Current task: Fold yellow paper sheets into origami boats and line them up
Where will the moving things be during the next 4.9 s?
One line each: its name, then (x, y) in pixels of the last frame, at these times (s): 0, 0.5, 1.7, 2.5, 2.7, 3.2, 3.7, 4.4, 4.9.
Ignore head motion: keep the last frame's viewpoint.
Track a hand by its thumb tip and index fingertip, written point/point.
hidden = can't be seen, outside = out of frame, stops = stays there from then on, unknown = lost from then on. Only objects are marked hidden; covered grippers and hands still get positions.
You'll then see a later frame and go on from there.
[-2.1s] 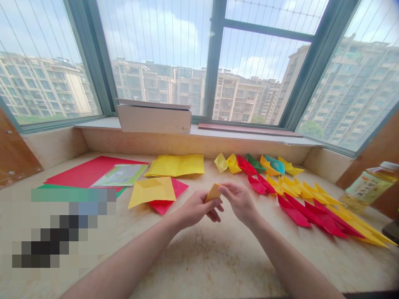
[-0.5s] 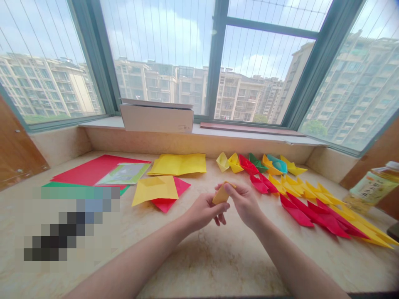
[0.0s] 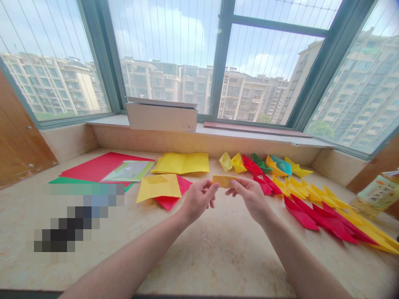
folded yellow origami paper: (224, 181) (224, 191) (213, 184) (211, 190) (215, 187) (211, 185) (214, 186) (218, 188) (216, 190)
left hand: (220, 185)/(216, 194) (225, 192)/(221, 209) (218, 185)/(217, 188) (217, 187)/(213, 187) (216, 180)/(212, 182) (207, 180)/(208, 175) (208, 182)/(211, 175) (212, 182)/(213, 180) (214, 181)/(213, 179)
right hand: (230, 182)/(226, 185) (227, 185)/(223, 193) (222, 189)/(215, 195) (216, 193)/(216, 180) (224, 188)/(222, 173) (227, 186)/(224, 175) (228, 191)/(222, 177) (230, 188)/(225, 183) (229, 191)/(222, 190)

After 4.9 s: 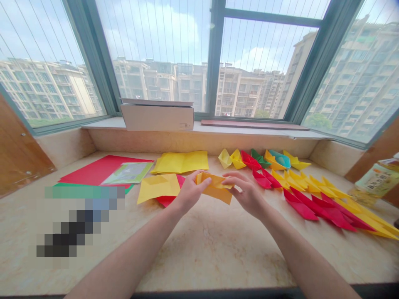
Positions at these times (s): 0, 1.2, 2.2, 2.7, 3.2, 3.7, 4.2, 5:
folded yellow origami paper: (216, 187) (221, 190) (218, 205) (218, 209) (222, 202) (224, 203) (222, 211) (221, 212)
left hand: (213, 178)/(212, 176) (216, 184)/(216, 183) (208, 195)/(207, 200) (210, 198)/(208, 195) (211, 196)/(215, 195) (218, 200)/(220, 198) (220, 205)/(215, 211) (222, 205)/(216, 213)
right hand: (229, 187)/(222, 186) (227, 181)/(225, 181) (225, 193)/(223, 196) (223, 199)/(222, 201) (227, 190)/(224, 193) (230, 188)/(225, 189) (226, 196)/(223, 199) (224, 194)/(222, 198)

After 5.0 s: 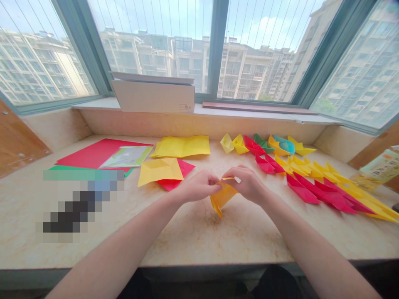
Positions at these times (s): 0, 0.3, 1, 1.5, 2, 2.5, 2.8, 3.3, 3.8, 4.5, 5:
folded yellow origami paper: (223, 195) (222, 195) (223, 188) (216, 177) (219, 179) (219, 180) (218, 175) (217, 173) (220, 175) (219, 168) (223, 177)
left hand: (224, 189)/(218, 196) (226, 188)/(218, 194) (223, 185)/(217, 190) (221, 174)/(222, 174) (224, 186)/(224, 178) (224, 186)/(224, 182) (223, 179)/(223, 176) (222, 167)/(224, 168) (224, 164)/(227, 166) (222, 166)/(225, 165) (224, 176)/(224, 180)
right hand: (226, 179)/(224, 182) (224, 179)/(222, 182) (226, 172)/(223, 172) (230, 169)/(228, 155) (232, 169)/(224, 164) (235, 168)/(230, 169) (236, 168)/(232, 170) (237, 168)/(233, 169) (239, 165)/(237, 167) (230, 165)/(236, 157) (226, 167)/(223, 171)

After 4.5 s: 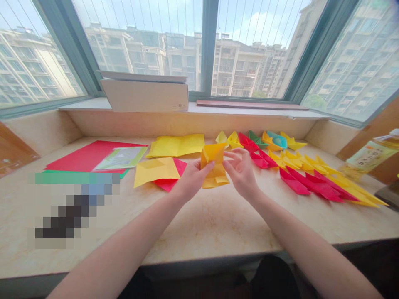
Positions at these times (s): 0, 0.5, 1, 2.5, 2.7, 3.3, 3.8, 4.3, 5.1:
folded yellow origami paper: (214, 165) (219, 174) (218, 170) (217, 175) (217, 173) (223, 166) (222, 166) stops
left hand: (218, 163)/(221, 163) (220, 173)/(220, 177) (221, 171)/(221, 170) (221, 171)/(222, 169) (222, 167)/(221, 167) (226, 171)/(223, 160) (217, 161)/(221, 162) (219, 164)/(221, 163) (217, 163)/(220, 167)
right hand: (225, 162)/(231, 154) (221, 164)/(218, 168) (223, 167)/(215, 165) (222, 165)/(224, 161) (221, 163)/(219, 167) (228, 158)/(229, 164) (228, 158)/(226, 163) (220, 171)/(222, 150) (221, 167)/(220, 159)

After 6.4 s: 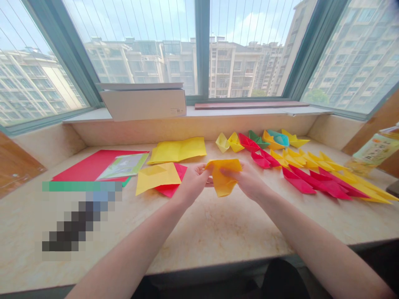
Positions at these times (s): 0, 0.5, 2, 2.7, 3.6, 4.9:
left hand: (217, 164)/(220, 169) (213, 163)/(213, 164) (215, 167)/(214, 161) (217, 165)/(216, 166) (221, 170)/(216, 170) (220, 174)/(217, 173)
right hand: (221, 170)/(220, 170) (220, 172)/(217, 169) (224, 167)/(219, 166) (229, 160)/(222, 161) (226, 165)/(221, 168) (221, 170)/(216, 172)

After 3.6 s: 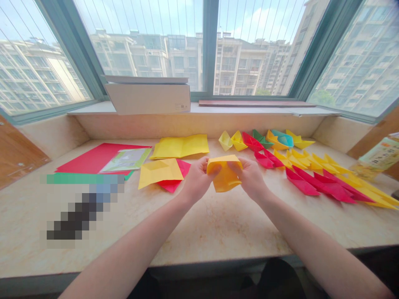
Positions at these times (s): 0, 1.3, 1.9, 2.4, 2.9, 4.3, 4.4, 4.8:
folded yellow origami paper: (225, 173) (222, 175) (222, 175) (222, 171) (227, 171) (229, 177) (228, 181) (225, 177)
left hand: (225, 168)/(219, 167) (224, 171)/(220, 170) (225, 170)/(222, 167) (222, 169)/(221, 164) (219, 166)/(219, 155) (226, 174)/(228, 173) (226, 173)/(228, 178) (226, 170)/(228, 172)
right hand: (230, 162)/(224, 166) (225, 167)/(219, 169) (227, 166)/(220, 171) (228, 162)/(225, 154) (236, 163)/(231, 156) (233, 170)/(228, 159) (230, 172)/(225, 163) (231, 167)/(220, 156)

